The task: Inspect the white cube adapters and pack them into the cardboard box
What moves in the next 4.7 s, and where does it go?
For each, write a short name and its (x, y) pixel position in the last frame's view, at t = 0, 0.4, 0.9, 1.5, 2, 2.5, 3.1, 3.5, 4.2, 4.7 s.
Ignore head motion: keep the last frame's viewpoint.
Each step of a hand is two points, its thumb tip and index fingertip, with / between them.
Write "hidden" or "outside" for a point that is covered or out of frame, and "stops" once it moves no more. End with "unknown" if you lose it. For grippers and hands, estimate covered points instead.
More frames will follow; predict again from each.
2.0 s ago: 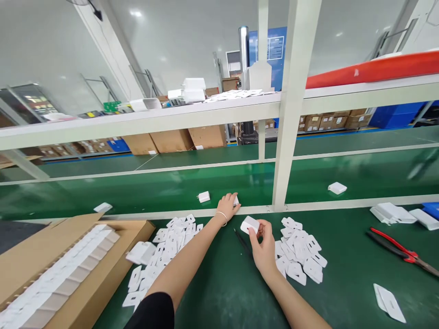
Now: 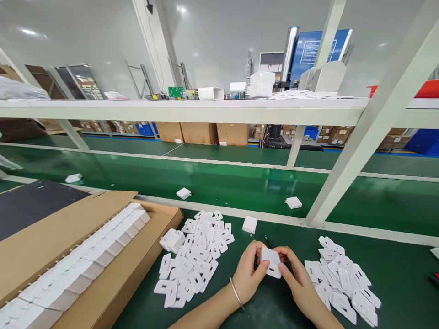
white cube adapter: (271, 261) (271, 261) (274, 262) (271, 262) (273, 266) (270, 263) (257, 241) (160, 202) (161, 224) (158, 216)
left hand: (268, 257)/(267, 256) (266, 256)/(271, 249) (271, 261)/(277, 251) (265, 255)/(275, 251) (268, 256)/(278, 260) (266, 255)/(275, 252) (262, 246)/(261, 230) (173, 204)/(162, 195) (161, 232)/(161, 212) (160, 221)/(158, 210)
right hand: (279, 261)/(273, 253) (280, 258)/(273, 253) (282, 255)/(273, 252) (273, 264)/(270, 253) (273, 264)/(270, 256) (274, 262)/(272, 256) (271, 263)/(273, 243) (274, 264)/(273, 250) (272, 261)/(273, 250) (269, 263)/(268, 255)

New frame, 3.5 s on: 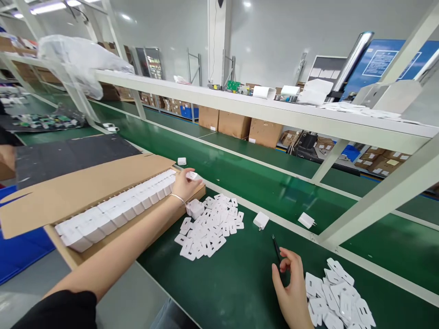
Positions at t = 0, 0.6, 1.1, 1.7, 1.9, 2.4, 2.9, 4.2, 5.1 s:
white cube adapter: (193, 176) (187, 195) (187, 188) (183, 181) (183, 181) (182, 180) (180, 179) hidden hidden
white cube adapter: (182, 161) (182, 161) (182, 161) (182, 161) (182, 161) (182, 161) (182, 161) (182, 161) (344, 240)
left hand: (202, 181)/(196, 171) (186, 200)/(189, 185) (187, 192)/(187, 183) (188, 182)/(174, 169) (187, 182)/(178, 175) (186, 181)/(170, 168) (184, 181)/(165, 168) unknown
right hand: (277, 262)/(279, 251) (275, 259)/(278, 251) (272, 261)/(272, 254) (271, 260)/(271, 255) (271, 259)/(272, 255) (271, 259)/(271, 255) (270, 259)/(270, 255) (283, 259)/(286, 252) (293, 276)/(294, 268)

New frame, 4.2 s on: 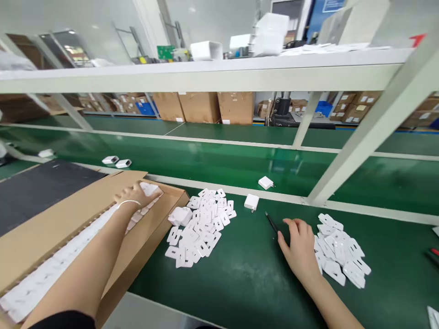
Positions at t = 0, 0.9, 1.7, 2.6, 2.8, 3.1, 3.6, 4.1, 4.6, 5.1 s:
white cube adapter: (265, 183) (301, 192) (265, 214) (271, 237) (272, 240) (276, 236) stops
white slotted cover plate: hidden (289, 234) (285, 226) (270, 238) (269, 243) (273, 241) (273, 242) (271, 242) hidden hidden
right hand: (281, 230)/(282, 222) (294, 240)/(293, 233) (289, 231)/(288, 230) (273, 245)/(272, 228) (277, 239)/(270, 237) (279, 238)/(279, 237) (277, 238)/(276, 236) (270, 243)/(274, 234) (276, 240)/(277, 235) (271, 242)/(275, 231)

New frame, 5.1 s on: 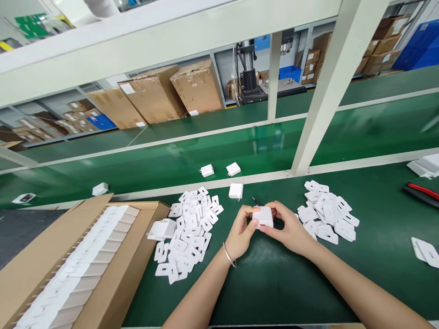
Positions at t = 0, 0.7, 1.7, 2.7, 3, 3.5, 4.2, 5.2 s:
white cube adapter: (236, 191) (236, 191) (237, 204) (253, 219) (254, 218) (257, 223) (262, 215) (262, 217)
white cube adapter: (263, 218) (253, 218) stops
white slotted cover plate: hidden hidden (286, 199) (268, 207) (260, 217) (256, 225) hidden hidden
left hand: (256, 220)/(259, 213) (245, 207)/(244, 197) (243, 209)/(237, 196) (262, 226)/(254, 207) (256, 223)/(257, 208) (253, 225)/(259, 218) (260, 224)/(254, 199) (260, 222)/(258, 209)
right hand: (260, 226)/(262, 213) (271, 207)/(275, 199) (286, 203)/(276, 194) (270, 212)/(263, 201) (264, 223)/(257, 212) (258, 235)/(258, 215) (265, 224)/(264, 203) (261, 226)/(262, 209)

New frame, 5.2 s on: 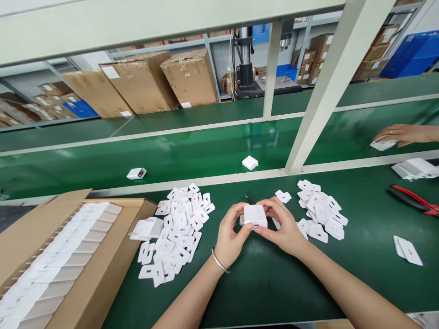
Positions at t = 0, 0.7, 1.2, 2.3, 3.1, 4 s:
white cube adapter: (255, 216) (256, 215) (266, 201) (247, 216) (248, 211) (199, 218)
white cube adapter: (242, 220) (242, 220) (242, 220) (234, 226) (224, 222) (157, 242)
left hand: (254, 221)/(252, 208) (253, 222)/(250, 207) (246, 227)/(241, 203) (248, 231)/(245, 199) (249, 218)/(242, 194) (193, 219)/(186, 204)
right hand: (254, 226)/(256, 209) (260, 222)/(257, 205) (270, 207)/(272, 193) (255, 225)/(250, 208) (251, 221)/(252, 205) (251, 223)/(249, 206)

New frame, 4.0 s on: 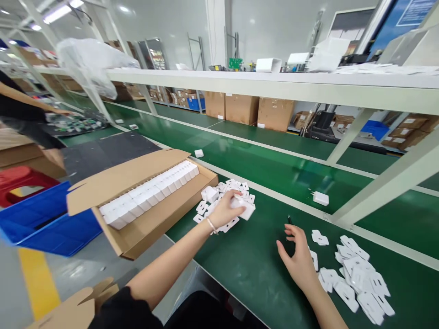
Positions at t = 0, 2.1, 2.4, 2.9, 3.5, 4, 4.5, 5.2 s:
white cube adapter: (199, 154) (199, 154) (199, 154) (233, 172) (305, 209) (287, 220) (281, 217) (276, 211)
white slotted cover plate: hidden hidden (308, 232) (303, 233) (304, 230) (292, 237) (291, 240) (279, 237)
left hand: (242, 208)/(242, 195) (184, 193)/(182, 190) (235, 185)/(232, 182) (267, 178)/(259, 177) (281, 222)/(284, 206) (287, 252)/(282, 233) (278, 249)/(281, 238) (276, 232)/(286, 235)
right hand: (280, 239)/(285, 226) (291, 237)/(295, 229) (297, 233)/(303, 226) (308, 238)/(306, 231) (304, 232)/(304, 227) (293, 240)/(291, 230) (291, 244)/(289, 233) (281, 243)/(282, 231)

